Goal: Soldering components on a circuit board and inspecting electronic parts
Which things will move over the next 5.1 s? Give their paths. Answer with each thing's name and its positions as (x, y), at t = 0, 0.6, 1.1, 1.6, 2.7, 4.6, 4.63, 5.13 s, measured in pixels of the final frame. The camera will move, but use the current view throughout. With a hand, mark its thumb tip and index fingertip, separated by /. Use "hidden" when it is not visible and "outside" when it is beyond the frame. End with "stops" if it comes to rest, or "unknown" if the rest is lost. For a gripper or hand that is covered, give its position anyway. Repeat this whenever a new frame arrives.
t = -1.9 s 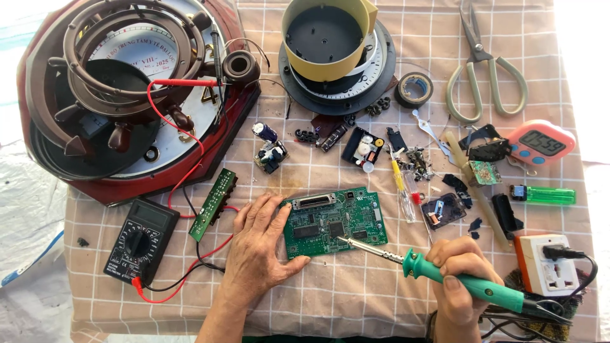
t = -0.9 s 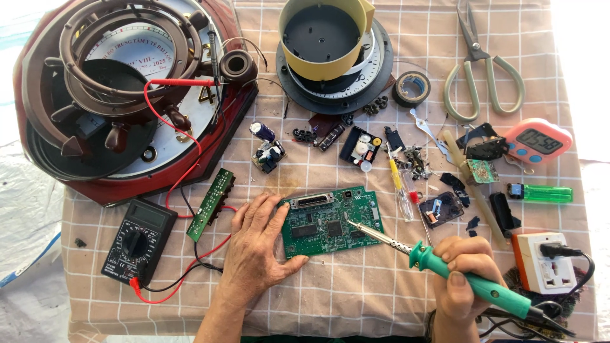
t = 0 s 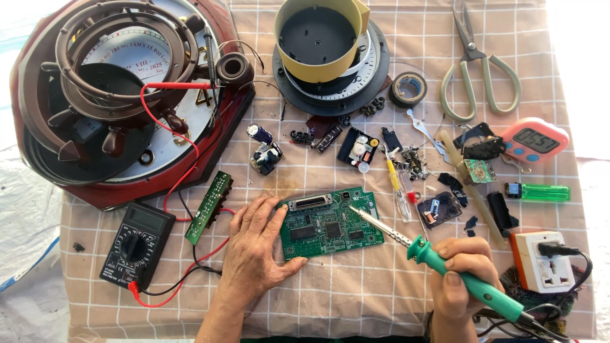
green-handled soldering iron: (435, 261) (417, 266) (416, 266) (408, 265) (423, 258) (387, 214) stops
right hand: (450, 274)/(449, 267) (418, 282)/(427, 282) (421, 281)/(424, 281) (418, 281)/(419, 277) (435, 271)/(436, 269) (398, 227)/(393, 214) (397, 225)/(393, 214) (398, 230)/(392, 219)

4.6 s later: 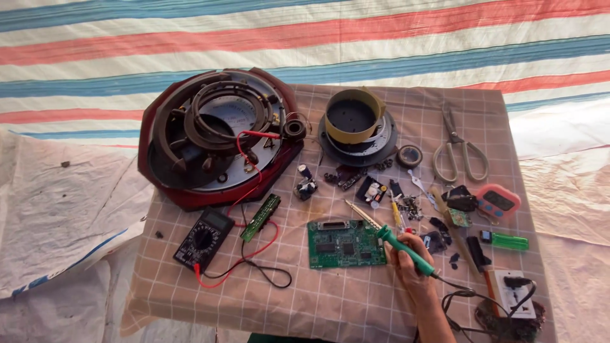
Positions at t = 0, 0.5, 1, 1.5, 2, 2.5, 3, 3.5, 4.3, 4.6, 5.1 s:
green-handled soldering iron: (395, 241) (394, 240) (395, 242) (395, 242) (422, 261) (435, 259) (426, 250) (428, 255) (431, 258) (421, 255) (434, 263)
right hand: (401, 250)/(398, 242) (401, 249)/(397, 242) (402, 251)/(398, 241) (402, 253)/(399, 242) (449, 259)/(432, 259) (462, 262)/(446, 261) (438, 263)/(443, 256) (439, 266)/(442, 264) (442, 268)/(445, 265) (430, 268)/(434, 266) (455, 275)/(457, 276)

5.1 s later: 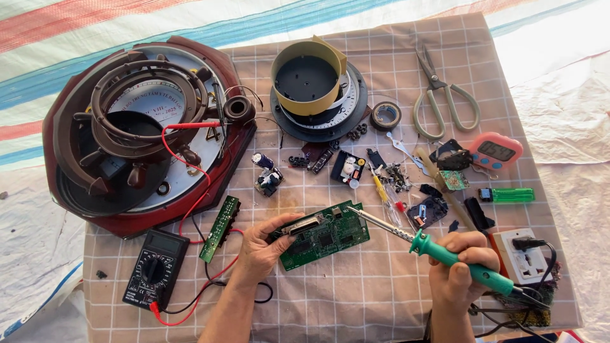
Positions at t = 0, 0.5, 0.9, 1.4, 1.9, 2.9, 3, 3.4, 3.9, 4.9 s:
green circuit board with long connector: (321, 234) (311, 220) (311, 222) (306, 219) (304, 217) (308, 218) (309, 218) (310, 220) (315, 224) (316, 224)
green-handled soldering iron: (433, 250) (432, 250) (425, 249) (415, 241) (425, 246) (429, 242) (429, 240) (425, 237) (410, 249) (398, 248)
left hand: (295, 237)/(298, 218) (284, 230)/(280, 210) (285, 231)/(281, 211) (281, 227)/(273, 201) (277, 225)/(277, 202) (281, 226)/(279, 203) (280, 226)/(279, 204) (281, 228)/(279, 203) (283, 230)/(285, 207) (286, 229)/(292, 207)
right hand: (462, 263)/(462, 260) (456, 255)/(460, 257) (445, 255)/(448, 257) (432, 251)/(445, 248) (441, 255)/(446, 253) (445, 256)/(449, 252) (445, 254)/(450, 249) (442, 250)/(444, 241) (428, 263)/(425, 256) (415, 263)/(410, 259)

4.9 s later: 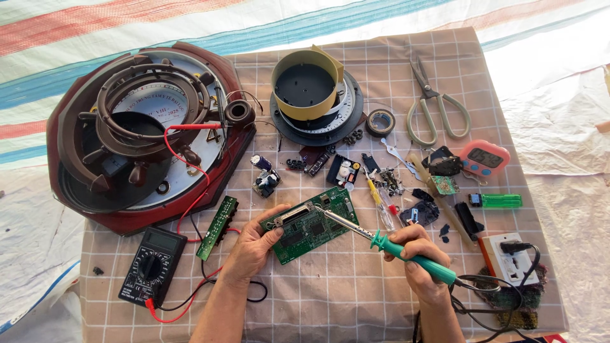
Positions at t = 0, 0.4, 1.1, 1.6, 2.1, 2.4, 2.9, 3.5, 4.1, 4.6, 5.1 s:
green-handled soldering iron: (391, 248) (387, 249) (378, 235) (369, 238) (362, 241) (369, 239) (369, 240) (383, 241) (380, 240) (377, 240) (370, 243)
left hand: (283, 229)/(289, 207) (283, 228)/(289, 206) (285, 230)/(292, 207) (286, 234)/(292, 207) (281, 233)/(293, 207) (274, 228)/(291, 206) (281, 228)/(292, 207) (282, 228)/(292, 207) (282, 227)/(292, 207) (278, 224)/(291, 206) (267, 218)/(281, 210)
right hand: (407, 262)/(402, 259) (403, 263)/(398, 261) (400, 243)/(395, 231) (394, 246)/(388, 235) (398, 249)/(384, 242) (403, 250)/(392, 242) (403, 251)/(390, 242) (416, 251)/(405, 245) (417, 252)/(403, 245) (410, 250)/(401, 245) (399, 260)/(392, 257)

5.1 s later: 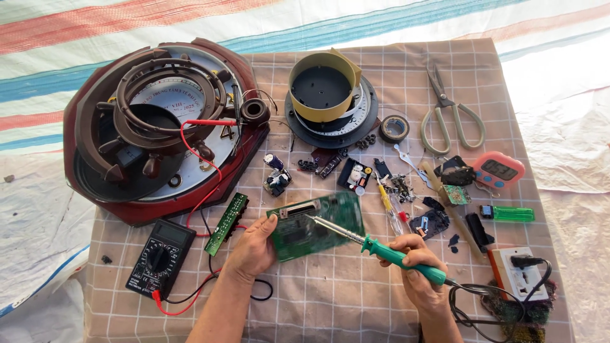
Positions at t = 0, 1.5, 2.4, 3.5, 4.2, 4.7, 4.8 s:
green circuit board with long connector: (316, 227) (311, 228) (368, 223) (310, 228) stops
green-handled soldering iron: (379, 250) (382, 249) (381, 253) (389, 254) (383, 254) (390, 252) (396, 250)
right hand: (408, 268)/(402, 265) (410, 267)/(405, 265) (404, 275)/(398, 272) (417, 272)/(408, 275) (407, 270)/(402, 275) (418, 270)/(411, 272) (422, 268)/(415, 271)

